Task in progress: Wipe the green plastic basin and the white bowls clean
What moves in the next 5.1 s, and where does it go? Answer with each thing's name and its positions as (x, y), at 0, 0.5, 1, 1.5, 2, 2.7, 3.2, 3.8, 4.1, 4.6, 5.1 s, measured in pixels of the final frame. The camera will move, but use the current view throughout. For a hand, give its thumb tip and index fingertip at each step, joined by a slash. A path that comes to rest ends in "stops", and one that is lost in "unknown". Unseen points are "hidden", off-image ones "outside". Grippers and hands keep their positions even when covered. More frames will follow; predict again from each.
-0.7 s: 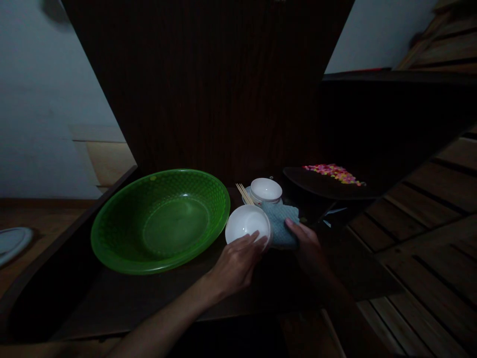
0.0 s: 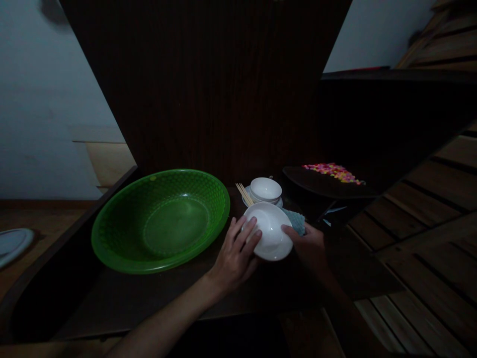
white bowl with pink flowers: (268, 232) (265, 235) (263, 235) (262, 238) (262, 237) (260, 235) (264, 242) (261, 239) (258, 237) (261, 242) (263, 244)
blue-gray cleaning cloth: (296, 222) (296, 221) (295, 214) (259, 238) (256, 232) (260, 236) (270, 254) (255, 234) (256, 239) (272, 249) (265, 238)
left hand: (258, 256)/(261, 234) (273, 273)/(247, 213) (259, 249)/(251, 221) (259, 256)/(255, 226) (257, 253)/(255, 228) (256, 249)/(253, 226) (255, 260)/(255, 229) (256, 253)/(254, 228) (252, 252)/(252, 228) (251, 256)/(253, 227) (252, 254)/(256, 231)
right hand: (283, 225)/(282, 223) (281, 223)/(283, 226) (298, 205)/(296, 207) (268, 229)/(254, 221) (257, 245)/(248, 235) (261, 279)/(246, 253) (279, 279)/(267, 267) (258, 241)/(251, 235) (257, 258)/(253, 257) (279, 246)/(277, 250) (269, 232)/(260, 229)

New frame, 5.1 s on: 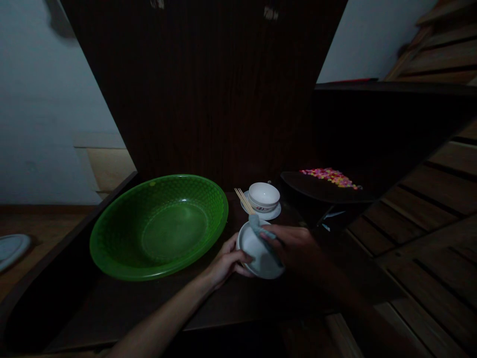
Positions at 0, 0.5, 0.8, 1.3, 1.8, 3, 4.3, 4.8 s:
white bowl with pink flowers: (261, 250) (257, 246) (248, 236) (251, 241) (231, 241) hidden (177, 212) (177, 212)
blue-gray cleaning cloth: (263, 244) (257, 254) (288, 226) (303, 229) (306, 223) (304, 229) (318, 243) (320, 246)
left hand: (250, 260)/(254, 236) (247, 256)/(250, 235) (243, 246)/(243, 231) (246, 252)/(242, 231) (207, 250)/(217, 220) unknown
right hand: (266, 237)/(258, 234) (262, 247)/(262, 251) (303, 204)/(303, 216) (316, 203)/(318, 215) (323, 198)/(325, 209) (319, 202)/(321, 214) (332, 215)/(333, 226) (335, 217)/(335, 230)

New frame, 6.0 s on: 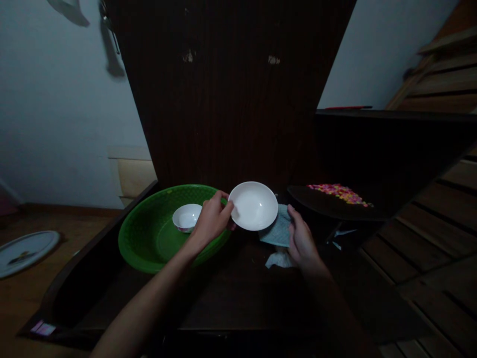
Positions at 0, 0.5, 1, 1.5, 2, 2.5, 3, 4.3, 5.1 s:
blue-gray cleaning cloth: (278, 228) (283, 222) (288, 216) (285, 222) (264, 218) (255, 230) (253, 239) (265, 223) (253, 237)
white ceramic bowl: (253, 206) (248, 215) (266, 225) (259, 231) (257, 236) (259, 234) (260, 235) (261, 242) (261, 249)
left hand: (233, 201)/(233, 202) (233, 215)/(232, 208) (261, 234)/(246, 213) (253, 242)/(247, 225) (258, 249)/(251, 228) (256, 249)/(250, 227) (259, 252)/(253, 235) (250, 245)/(254, 244) (249, 243)/(256, 245)

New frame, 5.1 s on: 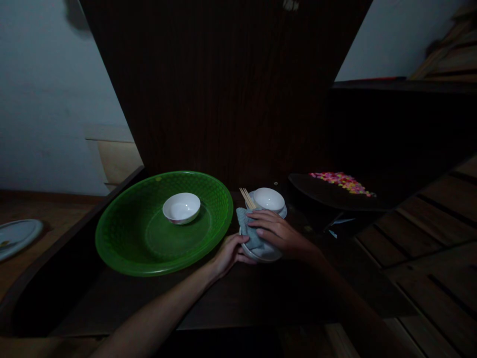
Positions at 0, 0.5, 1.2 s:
blue-gray cleaning cloth: (253, 231) (256, 240) (265, 236)
white ceramic bowl: (262, 243) (270, 261) (268, 253)
left hand: (249, 237)/(255, 238) (256, 250)/(258, 252) (250, 250)/(257, 250)
right hand: (255, 233)/(246, 226) (254, 237)/(248, 234) (263, 231)/(262, 234)

